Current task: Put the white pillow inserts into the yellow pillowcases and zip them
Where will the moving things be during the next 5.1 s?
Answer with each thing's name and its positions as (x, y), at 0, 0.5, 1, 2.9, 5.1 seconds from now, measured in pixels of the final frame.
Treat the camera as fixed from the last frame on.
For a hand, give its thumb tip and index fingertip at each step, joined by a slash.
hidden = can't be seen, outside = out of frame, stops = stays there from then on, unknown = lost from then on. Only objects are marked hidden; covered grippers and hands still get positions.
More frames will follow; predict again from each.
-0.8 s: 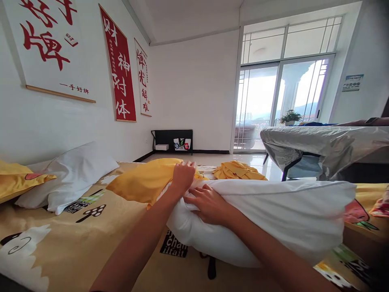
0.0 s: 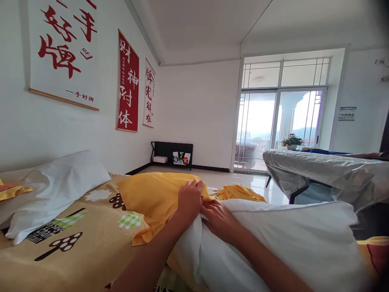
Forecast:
white pillow insert: (267, 245) (260, 219) (239, 212) (223, 200) (225, 199)
yellow rabbit-print pillowcase: (157, 201) (172, 199) (172, 199) (166, 204) (169, 205)
left hand: (198, 192)/(202, 191) (200, 200)/(202, 199) (198, 210)/(202, 212) unknown
right hand: (202, 215)/(192, 210) (211, 204)/(205, 199) (198, 171)/(196, 166) (163, 176)/(164, 182) (187, 183)/(185, 186)

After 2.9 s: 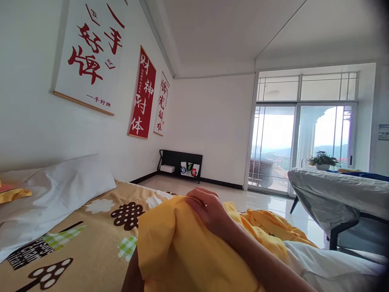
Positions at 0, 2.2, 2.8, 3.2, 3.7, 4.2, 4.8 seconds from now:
white pillow insert: (310, 268) (321, 269) (318, 276) (313, 275) (312, 273) (306, 266) (301, 282)
yellow rabbit-print pillowcase: (191, 247) (197, 251) (195, 252) (192, 247) (197, 246) (197, 241) (199, 245)
right hand: (187, 199)/(186, 207) (226, 216)/(221, 219) (195, 241)/(195, 244) (201, 252)/(202, 263) (204, 251)/(198, 258) (201, 233)/(212, 247) (203, 202)/(200, 196)

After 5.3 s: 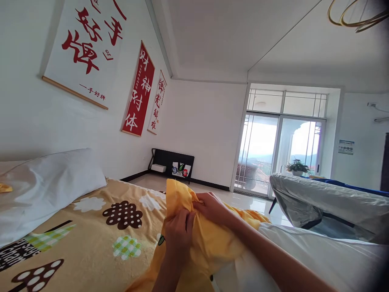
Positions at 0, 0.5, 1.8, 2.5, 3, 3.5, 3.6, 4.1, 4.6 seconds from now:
white pillow insert: (292, 258) (293, 257) (296, 271) (311, 281) (301, 278) (313, 289) (311, 285) (309, 282) outside
yellow rabbit-print pillowcase: (201, 238) (202, 239) (195, 242) (203, 244) (198, 243) (204, 248) (201, 249) (202, 244) (200, 242)
left hand: (190, 213)/(190, 221) (195, 217)/(189, 232) (157, 204)/(154, 212) (152, 209)/(146, 216) (144, 200)/(143, 205) (159, 221)/(149, 208) (163, 217)/(157, 213) (149, 207)/(148, 213) (152, 199)/(150, 208)
right hand: (193, 203)/(198, 210) (192, 203)/(205, 209) (213, 211)/(218, 214) (227, 196)/(241, 207) (239, 200)/(242, 210) (248, 204)/(262, 217) (254, 227)/(262, 233) unknown

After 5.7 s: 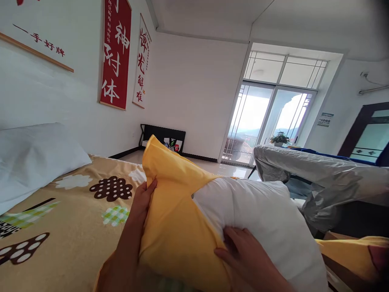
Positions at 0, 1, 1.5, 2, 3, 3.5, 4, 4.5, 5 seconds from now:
white pillow insert: (255, 223) (252, 228) (260, 220) (264, 223) (267, 228) (287, 228) (345, 258) outside hidden
yellow rabbit-print pillowcase: (176, 223) (176, 223) (185, 231) (188, 246) (185, 243) (191, 230) (236, 215) (291, 231) (294, 194)
left hand: (157, 180)/(159, 182) (152, 216)/(151, 216) unknown
right hand: (216, 253)/(224, 250) (227, 274)/(220, 267) (247, 245)/(254, 254) (242, 236)/(249, 255) (238, 259)/(236, 248) (256, 231)/(253, 222) (284, 256)/(271, 248) outside/(290, 289) (236, 254)/(220, 233)

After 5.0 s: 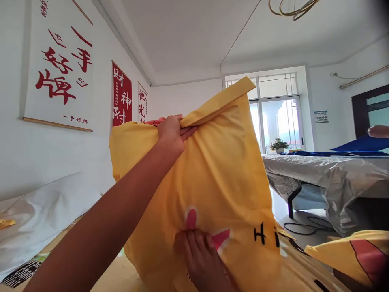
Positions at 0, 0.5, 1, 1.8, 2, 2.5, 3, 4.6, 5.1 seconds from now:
white pillow insert: hidden hidden hidden hidden hidden hidden hidden (263, 272) (257, 266)
yellow rabbit-print pillowcase: (201, 195) (195, 199) (194, 198) (180, 202) (186, 204) (185, 201) (181, 208) (177, 288) outside
left hand: (182, 116)/(180, 114) (173, 130)/(171, 128) (176, 142)/(175, 142) (141, 205)/(143, 206) (140, 204)/(142, 211) (151, 208)/(151, 214) (150, 221)/(150, 211) outside/(148, 269) outside

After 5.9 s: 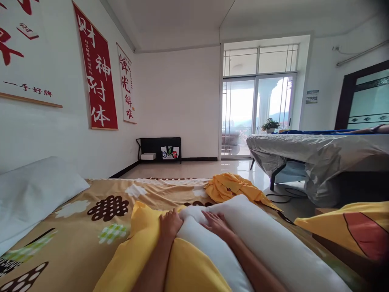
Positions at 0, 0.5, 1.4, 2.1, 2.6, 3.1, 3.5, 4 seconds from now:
white pillow insert: (246, 243) (255, 245) (281, 263) (252, 242) (254, 249) (263, 248) (249, 238) (234, 227)
yellow rabbit-print pillowcase: (167, 258) (162, 253) (136, 215) (142, 213) (143, 207) (148, 217) stops
left hand: (176, 212)/(177, 209) (176, 198)/(177, 200) (189, 196)/(189, 195) (196, 213)/(198, 213) (170, 213)/(172, 209) (199, 219)/(200, 222) (180, 222)/(183, 224) (184, 251)/(178, 245)
right hand: (202, 217)/(201, 205) (206, 219)/(206, 217) (202, 248)/(202, 215) (198, 216)/(197, 215) (201, 229)/(201, 207) (177, 255)/(172, 245) (194, 234)/(195, 212) (211, 278)/(203, 230)

